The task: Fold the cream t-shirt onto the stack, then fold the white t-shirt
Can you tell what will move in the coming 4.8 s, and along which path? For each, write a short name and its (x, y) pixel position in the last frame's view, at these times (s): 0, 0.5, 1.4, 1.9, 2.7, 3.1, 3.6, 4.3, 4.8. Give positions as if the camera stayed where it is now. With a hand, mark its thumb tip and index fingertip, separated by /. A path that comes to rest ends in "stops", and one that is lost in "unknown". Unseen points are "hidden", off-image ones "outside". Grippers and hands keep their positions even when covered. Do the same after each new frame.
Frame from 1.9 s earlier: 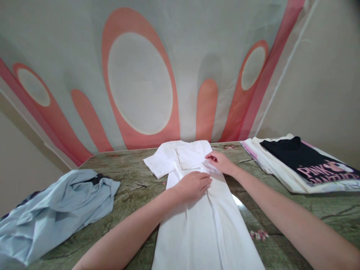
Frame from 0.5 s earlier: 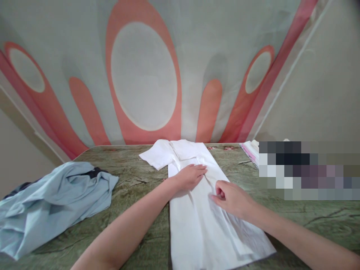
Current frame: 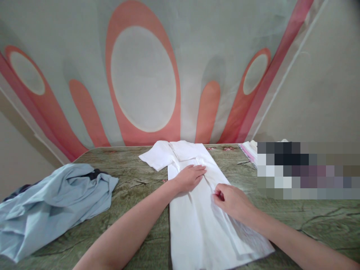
left hand: (202, 177)/(208, 173) (202, 177)/(208, 172) (200, 174)/(206, 169) (200, 174)/(205, 168) (201, 174)/(207, 169) (201, 174)/(207, 170) (201, 174)/(207, 170) (202, 178)/(206, 177) (205, 182)/(206, 181)
right hand: (217, 196)/(219, 198) (218, 199)/(223, 205) (218, 213)/(205, 196) (219, 198)/(213, 199) (220, 198)/(219, 202) (239, 230)/(232, 225) (220, 193)/(212, 180) (201, 166)/(197, 159) (205, 166)/(205, 157)

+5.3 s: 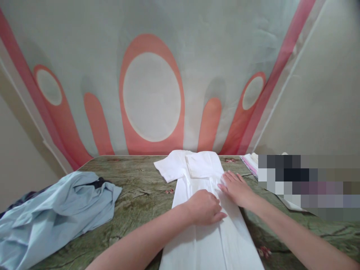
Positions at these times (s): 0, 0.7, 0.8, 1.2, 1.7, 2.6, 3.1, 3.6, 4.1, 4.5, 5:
white t-shirt: (208, 210) (209, 208) (212, 208) (212, 207) (215, 207) (212, 202) (211, 202) (210, 200) (211, 199) (211, 200) (211, 203)
left hand: (226, 218)/(214, 215) (236, 238)/(221, 226) (238, 238)/(222, 227) (235, 231)/(221, 226) (243, 246)/(227, 238) (168, 169)/(167, 169) (204, 151)/(206, 155) (182, 161)/(187, 158) (195, 163)/(196, 157) (197, 163)/(192, 155) (185, 157)/(184, 154)
right hand: (219, 186)/(221, 176) (214, 164)/(216, 158) (216, 163)/(220, 158) (207, 160)/(209, 155) (207, 161)/(210, 155) (195, 172)/(191, 164) (210, 156)/(202, 156) (213, 157)/(207, 161) (215, 160)/(216, 164) (220, 158)/(219, 159) (219, 159)/(222, 158)

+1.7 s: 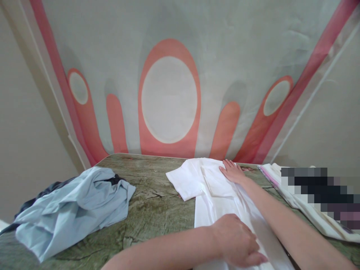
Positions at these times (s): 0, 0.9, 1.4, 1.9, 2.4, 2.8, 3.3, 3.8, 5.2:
white t-shirt: (231, 218) (228, 211) (227, 212) (225, 209) (225, 208) (224, 209) (224, 212) (224, 210) (222, 214)
left hand: (269, 269)/(248, 256) (182, 171)/(180, 171) (221, 156)/(222, 160) (195, 165)/(200, 161) (209, 168)/(209, 162) (211, 168)/(205, 159) (198, 160)/(197, 157) (200, 159)/(198, 154) (209, 195)/(209, 183)
right hand: (221, 166)/(224, 161) (209, 177)/(204, 168) (227, 162)/(216, 161) (229, 163)/(221, 167) (231, 166)/(231, 170) (236, 165)/(234, 166) (235, 165)/(237, 164) (235, 169)/(239, 164) (222, 176)/(218, 171)

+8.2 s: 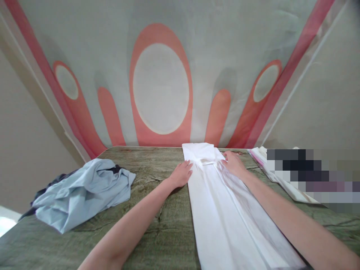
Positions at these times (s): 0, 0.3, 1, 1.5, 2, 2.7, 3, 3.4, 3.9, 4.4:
white t-shirt: (219, 189) (220, 188) (219, 189) (219, 190) (222, 193) (214, 180) stops
left hand: (192, 171)/(193, 164) (192, 178)/(191, 169) (196, 184)/(194, 172) (197, 187)/(194, 173) (203, 200)/(200, 181) (195, 180)/(194, 168) (196, 199)/(197, 184) (197, 201)/(198, 185) (198, 209)/(199, 191) (199, 219)/(200, 197)
right hand: (223, 160)/(223, 156) (204, 172)/(209, 178) (206, 176)/(209, 178) (208, 178)/(206, 175) (215, 207)/(209, 191) (209, 192)/(205, 189) (209, 199)/(204, 192) (213, 200)/(206, 198) (214, 205)/(206, 201) (216, 223)/(209, 216)

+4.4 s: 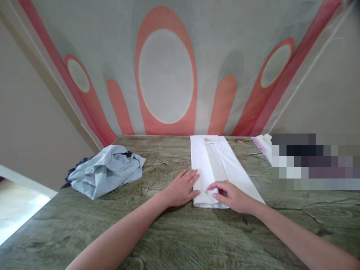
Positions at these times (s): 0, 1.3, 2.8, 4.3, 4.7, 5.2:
white t-shirt: (215, 164) (215, 163) (213, 166) (213, 178) (212, 176) (211, 174)
left hand: (200, 192)/(201, 176) (201, 198)/(207, 188) (206, 192)/(210, 178) (206, 171)/(207, 160) unknown
right hand: (214, 195)/(209, 191) (217, 194)/(211, 195) (220, 192)/(215, 173) (217, 168)/(215, 157) (222, 148)/(222, 145) (220, 140)/(221, 134)

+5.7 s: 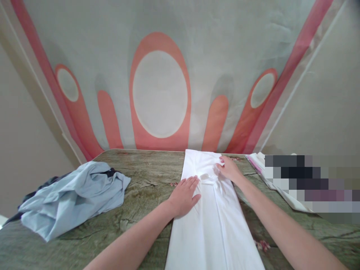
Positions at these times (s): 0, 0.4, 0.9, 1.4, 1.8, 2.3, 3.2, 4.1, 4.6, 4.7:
white t-shirt: (208, 200) (208, 198) (207, 199) (205, 195) (205, 196) (206, 194) stops
left hand: (200, 196)/(200, 181) (200, 196)/(200, 181) (197, 187)/(199, 179) (200, 172)/(200, 166) (205, 179)/(201, 167) (214, 176)/(215, 173) (206, 165)/(210, 162) (191, 155)/(183, 146) (188, 150)/(188, 150) (188, 149)/(188, 150)
right hand: (217, 164)/(219, 159) (218, 174)/(212, 174) (226, 177)/(218, 179) (217, 162)/(218, 163) (218, 158)/(218, 158) (219, 160)/(219, 158) (220, 159)/(217, 154) (203, 166)/(203, 158) stops

